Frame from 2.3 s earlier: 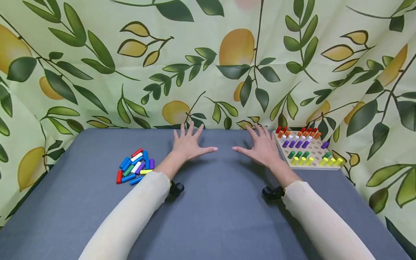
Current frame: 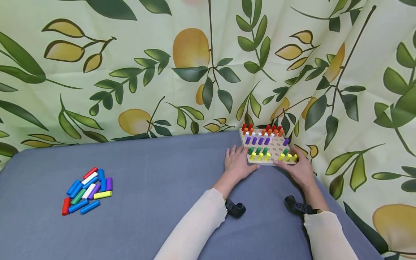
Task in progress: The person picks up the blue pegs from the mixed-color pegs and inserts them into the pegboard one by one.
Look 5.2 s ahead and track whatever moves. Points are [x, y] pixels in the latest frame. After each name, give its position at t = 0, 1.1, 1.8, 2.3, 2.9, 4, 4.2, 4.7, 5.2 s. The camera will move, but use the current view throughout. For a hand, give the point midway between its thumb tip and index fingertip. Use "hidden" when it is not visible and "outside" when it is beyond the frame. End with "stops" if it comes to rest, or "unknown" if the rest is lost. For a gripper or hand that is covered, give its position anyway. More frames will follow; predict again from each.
wooden pegboard with colored pegs: [268, 147] [250, 151] [223, 153] [197, 154] [169, 156] [164, 158] stops
left hand: [256, 156] [237, 161] [208, 164] unknown
right hand: [288, 154] [272, 163] [244, 164] [217, 165] [190, 167] stops

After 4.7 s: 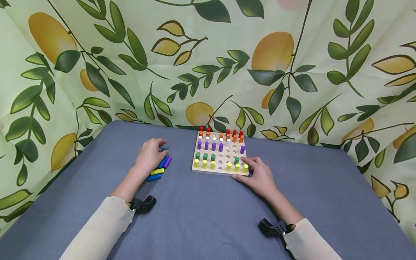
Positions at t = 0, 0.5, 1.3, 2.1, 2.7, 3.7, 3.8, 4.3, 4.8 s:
blue cylindrical peg: [165, 149] [168, 150] [175, 145] [191, 141] [198, 146] [198, 149] stops
left hand: [168, 146] [170, 149] [179, 146] [195, 137] [201, 146] [201, 151] [201, 151] [184, 145] [158, 147]

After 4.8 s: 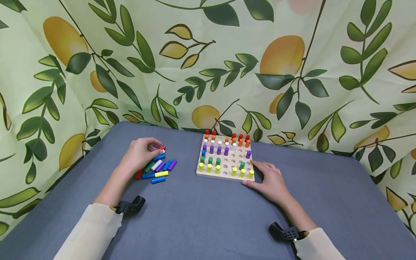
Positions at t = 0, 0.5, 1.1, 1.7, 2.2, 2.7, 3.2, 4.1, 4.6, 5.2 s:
blue cylindrical peg: [159, 157] [160, 156] [162, 155] [172, 144] [193, 143] [211, 138] [212, 149] [211, 153] stops
left hand: [163, 149] [164, 155] [165, 155] [176, 145] [198, 140] [217, 138] [216, 144] [215, 153] stops

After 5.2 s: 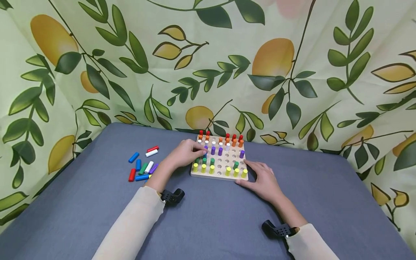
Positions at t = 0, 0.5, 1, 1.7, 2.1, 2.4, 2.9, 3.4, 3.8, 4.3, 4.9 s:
blue cylindrical peg: [161, 166] [161, 166] [161, 166] [162, 162] [168, 153] [180, 147] [202, 143] [212, 143] [213, 152] [212, 152] hidden
left hand: [209, 154] [193, 153] [169, 157] [165, 162] [171, 153] [183, 146] [207, 144] [216, 145] [217, 149] [217, 154] [217, 153]

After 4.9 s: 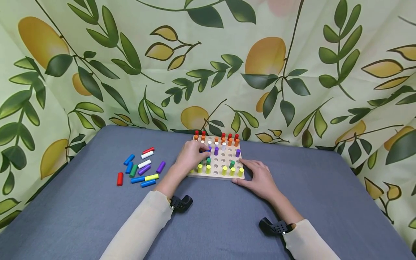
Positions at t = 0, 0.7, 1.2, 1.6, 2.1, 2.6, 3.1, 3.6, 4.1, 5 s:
blue cylindrical peg: [129, 159] [129, 159] [129, 159] [129, 159] [130, 156] [131, 153] [134, 151] [157, 140] [193, 142] [218, 153]
left hand: [212, 153] [213, 155] [208, 151] [187, 148] [143, 148] [135, 154] [136, 151] [159, 141] [195, 141] [222, 148]

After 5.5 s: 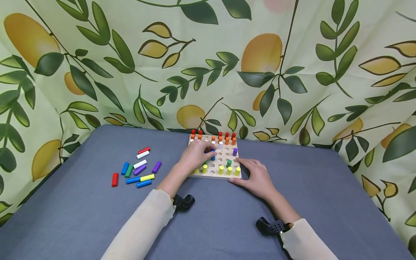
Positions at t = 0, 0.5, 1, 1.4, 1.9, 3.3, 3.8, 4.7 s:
blue cylindrical peg: [133, 181] [133, 181] [133, 181] [133, 181] hidden [140, 174] [160, 156] [210, 146]
left hand: [218, 152] [218, 155] [217, 151] [200, 150] [164, 158] [143, 173] [164, 157] [215, 146]

